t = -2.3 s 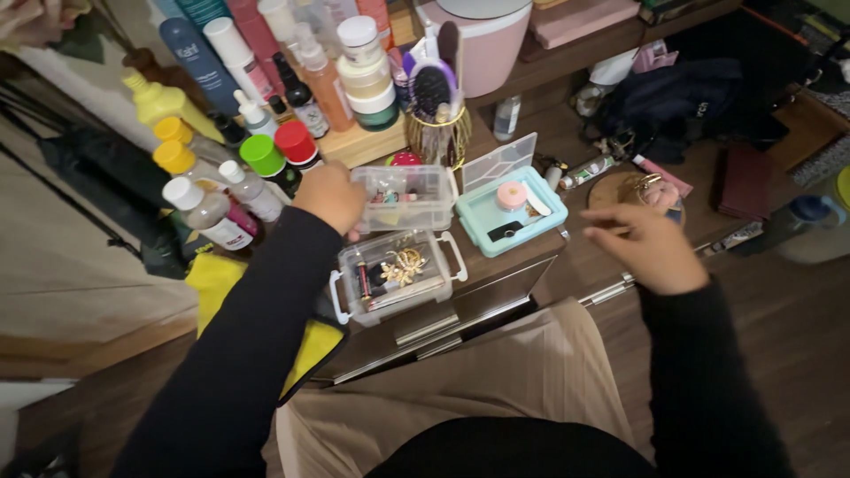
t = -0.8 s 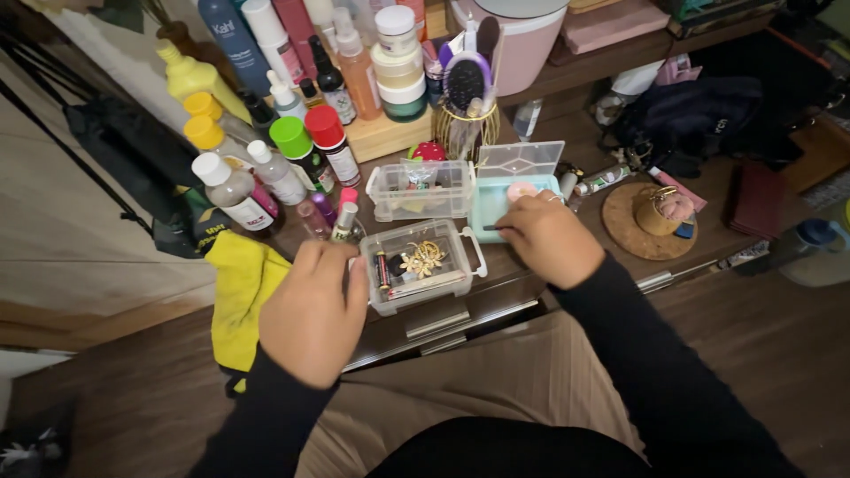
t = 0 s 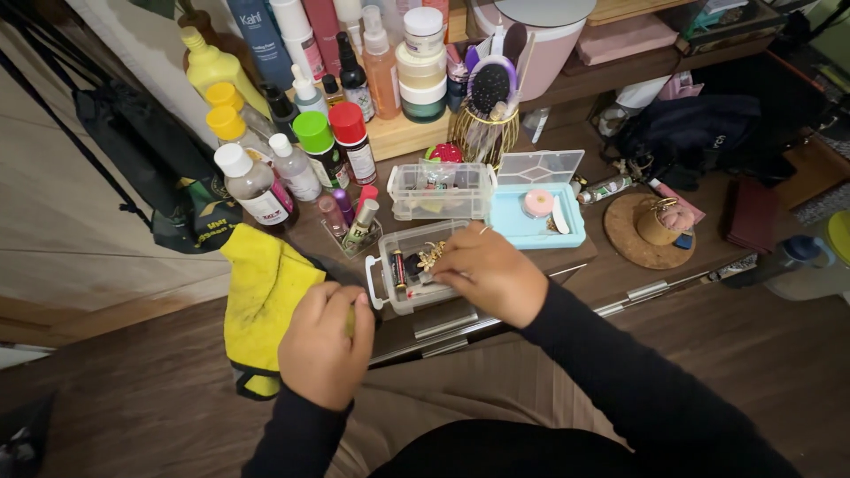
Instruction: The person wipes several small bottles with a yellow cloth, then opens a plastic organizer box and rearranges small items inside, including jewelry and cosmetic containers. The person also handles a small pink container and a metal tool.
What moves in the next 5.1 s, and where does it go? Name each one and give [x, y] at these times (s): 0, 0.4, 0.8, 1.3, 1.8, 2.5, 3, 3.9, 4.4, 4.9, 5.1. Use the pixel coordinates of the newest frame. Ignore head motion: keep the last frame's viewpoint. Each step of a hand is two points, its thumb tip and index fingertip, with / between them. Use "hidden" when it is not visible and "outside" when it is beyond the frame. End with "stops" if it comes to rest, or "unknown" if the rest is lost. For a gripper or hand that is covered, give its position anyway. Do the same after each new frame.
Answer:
clear plastic organizer tray: [442, 190] [442, 190] [442, 190] [442, 190] [442, 190] [442, 190] [436, 188] [428, 245] [421, 252] [416, 244] [416, 244]
white hair clip: [559, 216] [557, 218] [554, 221] [556, 234] [445, 258] [445, 258] [445, 258] hidden hidden hidden hidden
left hand: [358, 296]/[360, 292] [364, 306]/[367, 304] [364, 304]/[366, 301] [363, 302]/[365, 298] [358, 306]/[360, 303] [377, 267]/[374, 263] [426, 208]/[414, 201] [417, 284]/[411, 285] [415, 296]/[406, 291] [409, 300]/[403, 298] [410, 301]/[403, 297]
right hand: [433, 278]/[433, 276] [538, 211]/[540, 214] [563, 219]/[567, 220] [535, 230]/[532, 232] [488, 239]/[482, 242] [548, 214]/[555, 212] [549, 214]/[557, 216] [509, 209]/[507, 207] [430, 228]/[449, 227] [418, 241]/[443, 242] [422, 225]/[433, 228]

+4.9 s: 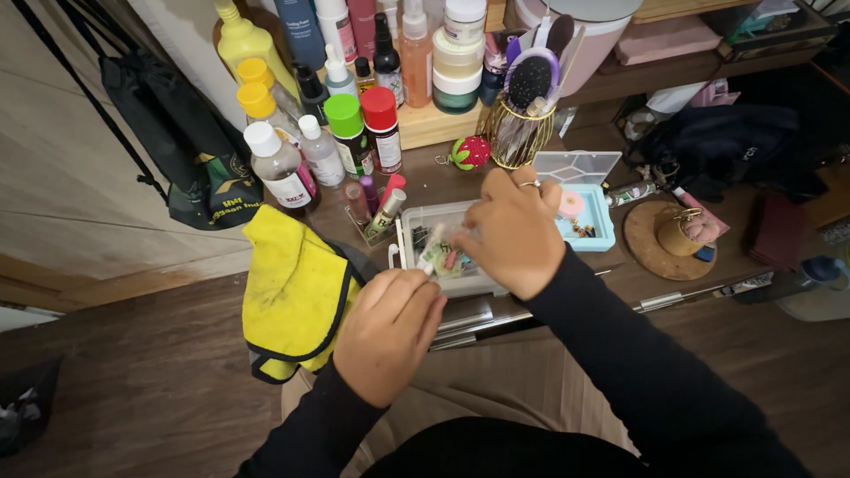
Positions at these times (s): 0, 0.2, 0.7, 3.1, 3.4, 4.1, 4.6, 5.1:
small labeled plastic packet: [445, 248] [452, 243] [466, 249] [446, 229] [446, 229] [446, 229] [446, 229] hidden
right hand: [447, 234]/[472, 237] [457, 219]/[466, 222] [482, 222]/[480, 206] [523, 202]/[514, 189] [478, 205]/[473, 203] [584, 234]/[565, 217] [562, 218]/[559, 206] [492, 222]/[491, 202]

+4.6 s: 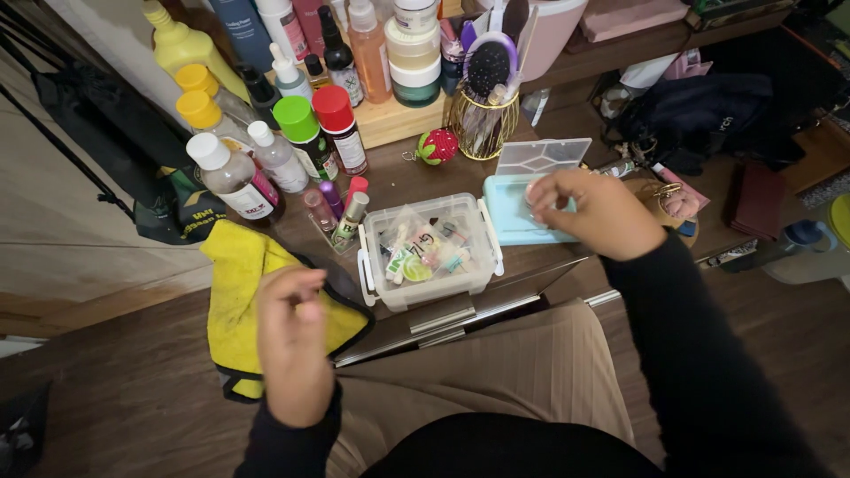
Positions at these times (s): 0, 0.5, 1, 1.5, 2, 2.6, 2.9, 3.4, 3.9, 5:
small gold dangling jewelry: hidden hidden [550, 221] [544, 224] [544, 197] [462, 170] [459, 193] [462, 248] [474, 215] [474, 215]
left hand: [312, 307]/[322, 279] [457, 266]/[452, 224] [457, 274]/[446, 236] [453, 275]/[442, 241] [451, 280]/[433, 252] [449, 284]/[428, 271] [447, 284]/[429, 269] [451, 283]/[434, 257] [453, 289]/[436, 266] [432, 309]/[407, 279]
right hand: [535, 217]/[531, 205] [463, 228]/[460, 208] [551, 222]/[556, 216] [552, 220]/[559, 221] [551, 171]/[550, 171] [477, 123]/[469, 135] [475, 162]/[466, 176] [469, 231]/[471, 227] [589, 151]/[609, 164] [660, 220]/[671, 214]

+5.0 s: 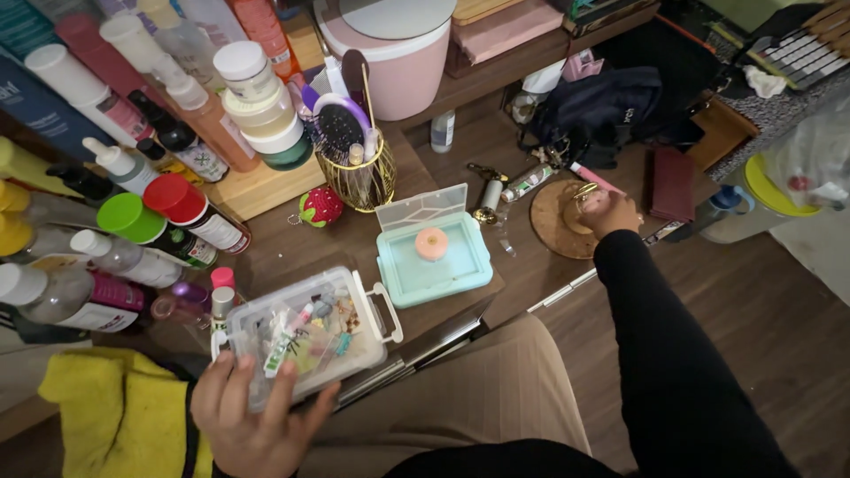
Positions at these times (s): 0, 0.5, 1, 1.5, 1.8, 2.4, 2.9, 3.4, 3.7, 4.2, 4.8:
clear plastic organizer tray: [303, 335] [290, 295] [279, 271] stops
clear organizer box with white latches: [332, 372] [322, 329] [311, 307] [298, 319] stops
pink pumpkin-shaped pincushion: [598, 203] [586, 195] [453, 317] [331, 345] [318, 357] [318, 359] [322, 354] [312, 365] stops
left hand: [335, 385]/[288, 367] [311, 348]/[281, 326] [295, 323]/[273, 291] [243, 402]/[218, 368] [245, 450]/[228, 418] [340, 376]/[300, 341] [336, 377]/[300, 344] [316, 411]/[302, 400] [301, 426]/[301, 417] [321, 423]/[316, 423] [255, 394]/[237, 361]
right hand: [585, 215]/[594, 207] [567, 209]/[601, 182] [443, 359]/[444, 288] [322, 384]/[340, 313] [344, 358]/[362, 301] [325, 349]/[332, 350] [341, 330]/[341, 331] [337, 372]/[347, 367] [339, 383]/[345, 381] [384, 365]/[375, 371] [525, 263]/[530, 265]

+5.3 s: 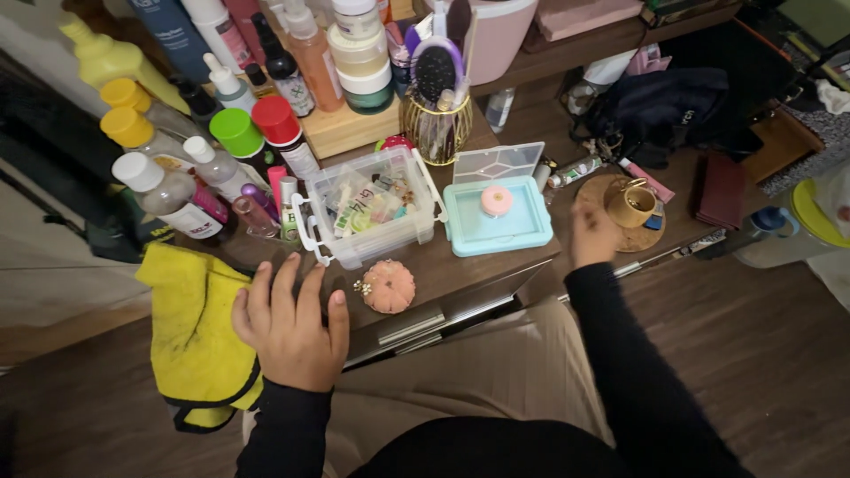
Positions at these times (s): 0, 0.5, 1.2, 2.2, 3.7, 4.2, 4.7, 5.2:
small round pink lid: [495, 199] [494, 197] [398, 360] [404, 392] [426, 256] stops
small clear jar of pins: [495, 208] [496, 205] [396, 367] [402, 404] [406, 394] stops
left hand: [337, 293]/[320, 269] [347, 307]/[331, 276] [389, 370]/[407, 340] [381, 398]/[427, 356] [385, 411]/[429, 356] [407, 416]/[411, 358] [420, 419]/[407, 364] [418, 417]/[405, 359]
right hand: [574, 207]/[574, 216] [488, 209]/[509, 195] [403, 379]/[377, 345] [394, 426]/[374, 339] [436, 272]/[424, 256] [425, 386]/[423, 384] [409, 384]/[411, 388] [409, 386]/[405, 387]

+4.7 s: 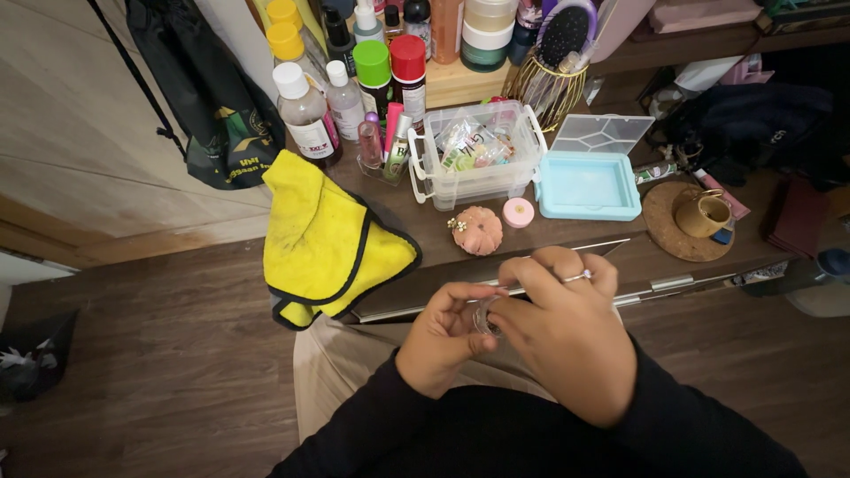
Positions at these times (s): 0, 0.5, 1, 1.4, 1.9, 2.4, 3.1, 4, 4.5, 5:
small clear jar of pins: [486, 317] [486, 315] [489, 316] [489, 319] [490, 320] [487, 313] [462, 273] [442, 222] hidden hidden
left hand: [497, 344]/[488, 296] [493, 344]/[484, 293] [493, 347]/[485, 296] [492, 347]/[492, 299] [496, 346]/[493, 298] [490, 338]/[485, 292] [482, 294]/[460, 247] [453, 226]/[435, 205] [504, 209]/[488, 216] [490, 202]/[479, 222]
right hand: [495, 309]/[497, 313] [493, 311]/[489, 312] [495, 309]/[501, 316] [504, 310]/[513, 315] [505, 309]/[514, 326] [497, 306]/[502, 315] [501, 272]/[499, 272] [503, 238]/[502, 238] [497, 226]/[496, 222] [495, 224]/[494, 219]

